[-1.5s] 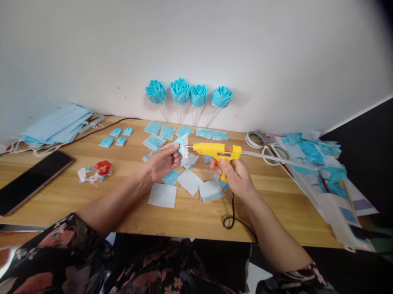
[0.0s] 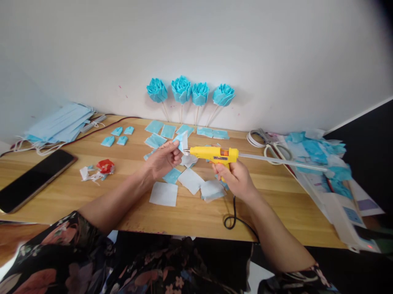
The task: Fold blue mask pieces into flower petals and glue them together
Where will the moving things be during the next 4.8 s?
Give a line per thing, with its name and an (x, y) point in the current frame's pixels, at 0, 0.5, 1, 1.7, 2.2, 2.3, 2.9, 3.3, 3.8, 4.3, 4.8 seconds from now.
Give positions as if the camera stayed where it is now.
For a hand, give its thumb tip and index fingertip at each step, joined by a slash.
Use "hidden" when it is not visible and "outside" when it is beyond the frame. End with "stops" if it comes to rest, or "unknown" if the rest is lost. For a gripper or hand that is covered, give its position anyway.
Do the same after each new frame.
yellow hot glue gun: (216, 154) (220, 155) (242, 150) (281, 194) (281, 194) (281, 194) (281, 194) (264, 177) (264, 170) (262, 172) (262, 172)
folded blue and white mask petal: (182, 142) (178, 139) (181, 140) (184, 145) (188, 153) (189, 153) stops
left hand: (182, 140)/(173, 149) (178, 136)/(169, 147) (181, 138)/(172, 148) (185, 144)/(174, 153) (188, 151)/(179, 156) (189, 151)/(181, 157) (189, 151)/(181, 157) (189, 154)/(182, 159) (192, 155)/(185, 159) stops
right hand: (215, 163)/(214, 171) (221, 162)/(214, 169) (242, 147)/(234, 154) (280, 171)/(274, 173) (249, 167)/(247, 146) (242, 158)/(238, 143) (243, 137)/(235, 125) (262, 197)/(262, 190) (259, 169)/(261, 164) (198, 152)/(192, 139) (192, 156)/(186, 140)

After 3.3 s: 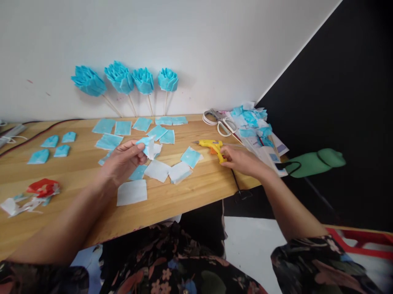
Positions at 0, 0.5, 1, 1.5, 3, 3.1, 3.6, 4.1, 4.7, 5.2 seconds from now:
left hand: (144, 145)/(139, 152) (146, 145)/(143, 151) (149, 145)/(148, 150) (149, 145)/(146, 152) (149, 145)/(146, 153) (149, 145)/(146, 153) (147, 143)/(143, 151) (144, 140)/(139, 151) (145, 141)/(139, 151) (150, 146)/(146, 151)
right hand: (220, 165)/(219, 159) (212, 143)/(214, 138) (154, 140)/(146, 130) (150, 147)/(141, 132) (150, 149)/(146, 129) (150, 149)/(146, 129) (148, 149)/(144, 130) (148, 152)/(143, 134) (155, 140)/(150, 125) (152, 148)/(146, 130)

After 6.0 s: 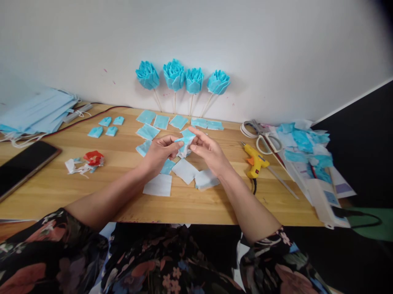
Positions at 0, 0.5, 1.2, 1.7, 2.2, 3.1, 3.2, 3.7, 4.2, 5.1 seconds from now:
yellow hot glue gun: (255, 159) (255, 159) (255, 159) (255, 159) (255, 159) (256, 159) (253, 156) (275, 144) (238, 134) (221, 142)
folded blue and white mask petal: (186, 142) (189, 144) (188, 149) (189, 147) (188, 147) (184, 142) (182, 139) (183, 137) (182, 134) (182, 137)
left hand: (185, 143)/(179, 148) (188, 146)/(184, 150) (184, 143)/(179, 150) (182, 137)/(185, 142) (185, 144)/(181, 148) (180, 140)/(176, 145) (180, 139)/(176, 144) (179, 135)/(175, 140) (178, 131)/(175, 138) (179, 135)/(174, 141)
right hand: (189, 146)/(186, 128) (188, 147)/(185, 129) (191, 148)/(186, 129) (192, 146)/(188, 129) (191, 146)/(187, 127) (254, 164)/(256, 171) (251, 164)/(256, 166) (264, 162)/(267, 153) (233, 145)/(223, 147) (223, 149)/(211, 160)

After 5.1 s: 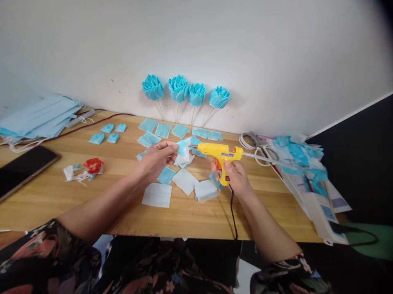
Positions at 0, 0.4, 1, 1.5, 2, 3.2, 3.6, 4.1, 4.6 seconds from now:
yellow hot glue gun: (222, 154) (220, 154) (218, 156) (218, 156) (219, 156) (272, 180) (273, 183) stops
folded blue and white mask petal: (184, 148) (183, 147) (182, 146) (183, 146) (183, 146) (186, 152) (190, 156) (190, 158) (188, 160)
left hand: (181, 146)/(176, 152) (180, 145)/(175, 151) (178, 142)/(173, 149) (180, 143)/(174, 150) (181, 144)/(174, 150) (183, 151)/(174, 154) (187, 154)/(178, 159) (189, 154)/(179, 160) (185, 156)/(179, 161)
right hand: (224, 161)/(212, 171) (222, 161)/(211, 171) (222, 163)/(210, 172) (221, 163)/(211, 173) (220, 163)/(212, 173) (272, 173)/(267, 188) (255, 163)/(247, 158) (208, 143)/(196, 144) (227, 149)/(212, 154)

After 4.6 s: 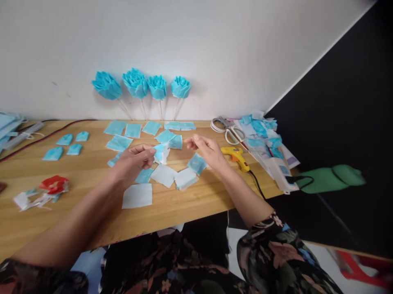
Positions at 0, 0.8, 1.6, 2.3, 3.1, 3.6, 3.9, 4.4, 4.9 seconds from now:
yellow hot glue gun: (236, 156) (223, 145) (223, 143) (222, 143) stops
right hand: (194, 135)/(185, 143) (224, 161)/(227, 147) (223, 158)/(224, 155) (223, 158)/(224, 159) (173, 135)/(164, 136) (170, 146)/(162, 139) (167, 151)/(159, 142) (164, 158)/(156, 142) (164, 150)/(160, 143)

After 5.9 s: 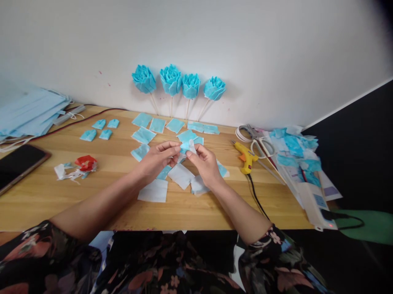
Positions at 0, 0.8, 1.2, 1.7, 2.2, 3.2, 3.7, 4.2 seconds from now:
folded blue and white mask petal: (187, 147) (186, 149) (185, 149) (186, 150) (186, 152) (186, 156) (185, 155) (181, 155)
left hand: (182, 147)/(181, 150) (181, 149)/(176, 159) (182, 151)/(174, 160) (182, 153)/(177, 161) (183, 150)/(181, 154) stops
right hand: (187, 152)/(188, 155) (184, 153)/(188, 159) (184, 152)/(187, 155) (186, 152)/(193, 158) (184, 153)/(189, 158) (192, 148)/(192, 151) (194, 147)/(193, 151) (191, 149)/(189, 150)

